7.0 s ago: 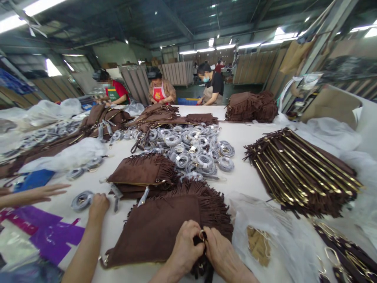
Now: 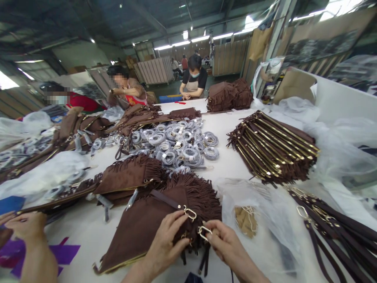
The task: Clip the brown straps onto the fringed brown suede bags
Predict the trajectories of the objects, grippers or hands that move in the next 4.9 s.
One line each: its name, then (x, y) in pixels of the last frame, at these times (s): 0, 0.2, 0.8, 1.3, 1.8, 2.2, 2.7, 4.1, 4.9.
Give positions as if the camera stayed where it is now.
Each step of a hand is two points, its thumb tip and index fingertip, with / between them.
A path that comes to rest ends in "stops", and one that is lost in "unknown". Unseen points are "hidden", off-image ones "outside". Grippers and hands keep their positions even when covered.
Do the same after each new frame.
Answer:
brown wrist strap with gold clasp: (223, 253) (224, 253) (228, 264) (159, 226) stops
left hand: (187, 237)/(189, 217) (179, 238)/(181, 219) (181, 246)/(185, 233) (187, 224)/(188, 213) (184, 227)/(186, 215) (183, 228)/(185, 216) (182, 230)/(185, 217) (194, 250)/(196, 225) (179, 221)/(183, 211)
right hand: (206, 233)/(203, 232) (202, 222)/(199, 224) (196, 225)/(197, 222) (200, 214)/(203, 216) (207, 235)/(204, 222) (217, 237)/(213, 234) (197, 221)/(201, 221) (201, 242)/(201, 234) (205, 263)/(206, 264)

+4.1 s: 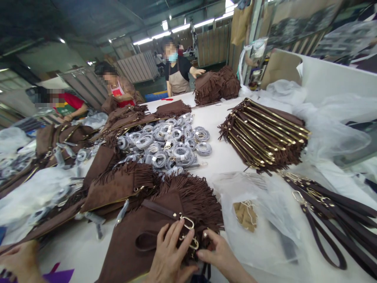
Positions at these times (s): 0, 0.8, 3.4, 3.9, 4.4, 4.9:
brown wrist strap with gold clasp: hidden hidden (288, 255) outside (202, 274) (210, 251)
left hand: (193, 259)/(192, 232) (172, 232)/(176, 220) (203, 230)/(210, 257) (206, 252)/(200, 273) (194, 251)/(199, 261) (195, 254)/(193, 231)
right hand: (199, 251)/(198, 240) (206, 269)/(208, 270) (264, 247)/(259, 239) (211, 278)/(201, 262) unknown

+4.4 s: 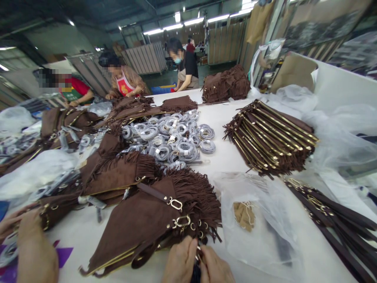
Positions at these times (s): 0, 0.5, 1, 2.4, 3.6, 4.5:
brown wrist strap with gold clasp: (197, 263) (207, 243) (221, 240) hidden (201, 193) (201, 193)
left hand: (191, 241)/(195, 251) (192, 245)/(191, 223) (196, 238)/(194, 224) (182, 229)/(181, 201) (185, 215)/(180, 200) (185, 217)/(177, 199)

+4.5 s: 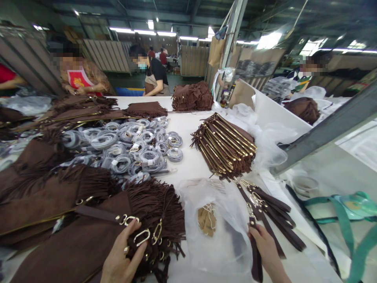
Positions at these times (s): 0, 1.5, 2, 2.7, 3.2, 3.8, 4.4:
brown wrist strap with gold clasp: (256, 250) (153, 268) (171, 259) (163, 261) (160, 267) (158, 266) (157, 264)
left hand: (142, 241)/(133, 220) (142, 244)/(145, 249) (146, 243)/(153, 236) (155, 242)/(157, 236) (155, 241)/(157, 234) (158, 243)/(159, 234) (157, 239)/(159, 235)
right hand: (249, 225)/(247, 226) (153, 265)/(145, 249) (172, 254)/(166, 251) (169, 247)/(163, 245) (166, 246)/(161, 248) (165, 243)/(161, 247) (164, 247)/(162, 243)

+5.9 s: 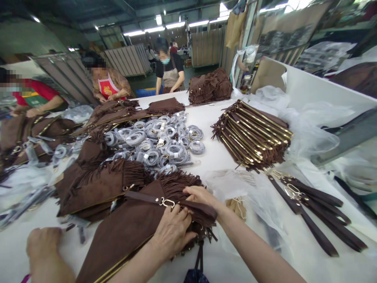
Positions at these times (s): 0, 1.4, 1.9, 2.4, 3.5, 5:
brown wrist strap with gold clasp: (199, 208) (185, 186) stops
brown wrist strap with gold clasp: (285, 195) (285, 195) (285, 187) (299, 215) (195, 241) (196, 228)
left hand: (195, 235)/(193, 216) (193, 224)/(195, 217) unknown
right hand: (187, 191)/(185, 197) (283, 199)/(276, 196) (267, 177)/(269, 176) (288, 197)/(285, 197) (197, 228)/(191, 220) (202, 224)/(197, 221)

